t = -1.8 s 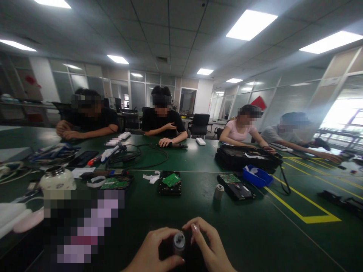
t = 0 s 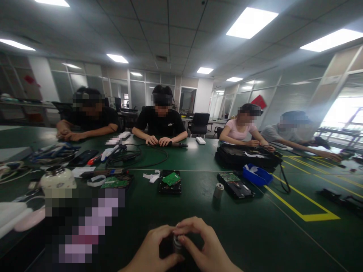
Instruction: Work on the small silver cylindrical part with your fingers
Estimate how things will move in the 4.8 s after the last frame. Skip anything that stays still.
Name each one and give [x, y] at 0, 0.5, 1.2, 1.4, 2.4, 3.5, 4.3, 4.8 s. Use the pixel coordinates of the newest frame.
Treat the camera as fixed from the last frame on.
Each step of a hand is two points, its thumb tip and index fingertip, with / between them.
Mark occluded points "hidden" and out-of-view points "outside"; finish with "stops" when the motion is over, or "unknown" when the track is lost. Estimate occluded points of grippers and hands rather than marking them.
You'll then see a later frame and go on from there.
left hand: [181, 258]/[184, 236] [182, 259]/[185, 238] [182, 260]/[184, 235] [182, 260]/[184, 237] [182, 260]/[184, 238] [182, 260]/[183, 244] [184, 252]/[185, 239] [184, 260]/[185, 235]
right hand: [183, 235]/[179, 230] [180, 239]/[180, 234] [193, 218]/[193, 215] [188, 221]/[188, 220] [181, 239]/[180, 235] [183, 230]/[183, 239] unknown

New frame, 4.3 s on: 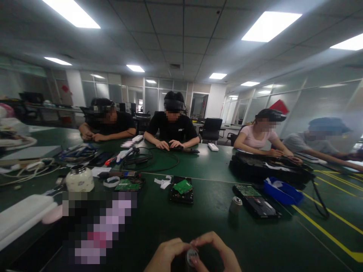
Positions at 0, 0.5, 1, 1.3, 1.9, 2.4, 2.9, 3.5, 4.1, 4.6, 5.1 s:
left hand: outside/[198, 261] outside/[198, 256] outside/[197, 271] outside outside outside/[200, 259] outside/[194, 271] outside/[195, 271] outside/[195, 271] outside/[198, 267] outside/[196, 271]

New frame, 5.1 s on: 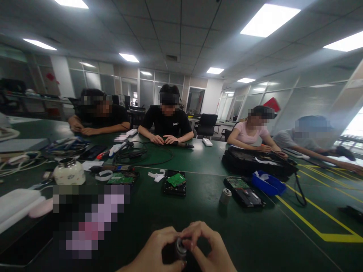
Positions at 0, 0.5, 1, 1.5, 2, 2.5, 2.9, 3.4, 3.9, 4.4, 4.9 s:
right hand: [188, 238]/[190, 246] [188, 241]/[190, 247] [184, 243]/[183, 242] [195, 222]/[196, 223] [187, 235]/[189, 240] [192, 228]/[195, 225] [190, 229]/[194, 232] [197, 221]/[198, 218] [185, 242]/[186, 247] [187, 240]/[189, 233] [197, 219]/[200, 218]

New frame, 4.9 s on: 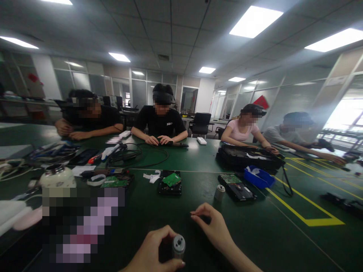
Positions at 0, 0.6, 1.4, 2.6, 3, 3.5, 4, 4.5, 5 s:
left hand: [181, 266]/[179, 248] [182, 266]/[179, 248] [183, 263]/[179, 247] [184, 263]/[182, 243] [180, 256]/[180, 241] [179, 255]/[179, 246] [174, 252]/[182, 236] [176, 254]/[181, 238] [175, 259]/[181, 241]
right hand: [192, 216]/[195, 215] [182, 234]/[183, 235] [179, 239]/[179, 240] [193, 222]/[186, 221] [180, 239]/[177, 239] [181, 239]/[175, 239] [174, 248]/[170, 231] [171, 248]/[180, 232] [170, 249]/[176, 239]

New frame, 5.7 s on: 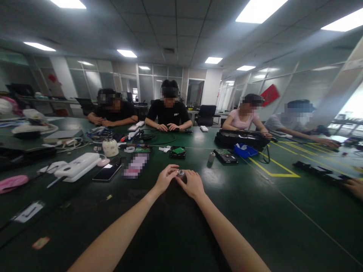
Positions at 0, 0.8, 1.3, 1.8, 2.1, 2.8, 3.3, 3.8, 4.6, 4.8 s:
left hand: [177, 172]/[180, 168] [173, 176]/[172, 176] [179, 173]/[181, 173] [180, 175]/[182, 175] [178, 172]/[183, 173] [180, 170]/[176, 169] [170, 175]/[168, 173] [183, 175]/[181, 173] [183, 177]/[183, 168] [183, 175]/[182, 168]
right hand: [177, 177]/[180, 173] [174, 183]/[180, 182] [175, 182]/[179, 179] [176, 183]/[179, 180] [175, 183]/[179, 180] [175, 183]/[180, 183] stops

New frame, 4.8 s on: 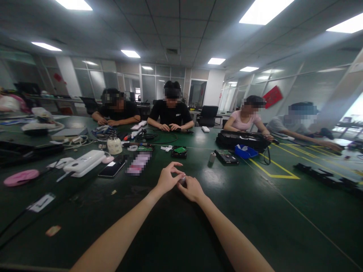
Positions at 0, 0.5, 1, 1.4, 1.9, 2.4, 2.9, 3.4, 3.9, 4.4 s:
left hand: [184, 173]/[183, 167] [168, 174]/[167, 170] [183, 173]/[183, 172] [184, 174]/[184, 173] [182, 171]/[181, 167] [171, 168]/[169, 168] [174, 170]/[173, 170] [183, 175]/[181, 172] [181, 175]/[182, 168] [183, 176]/[182, 168]

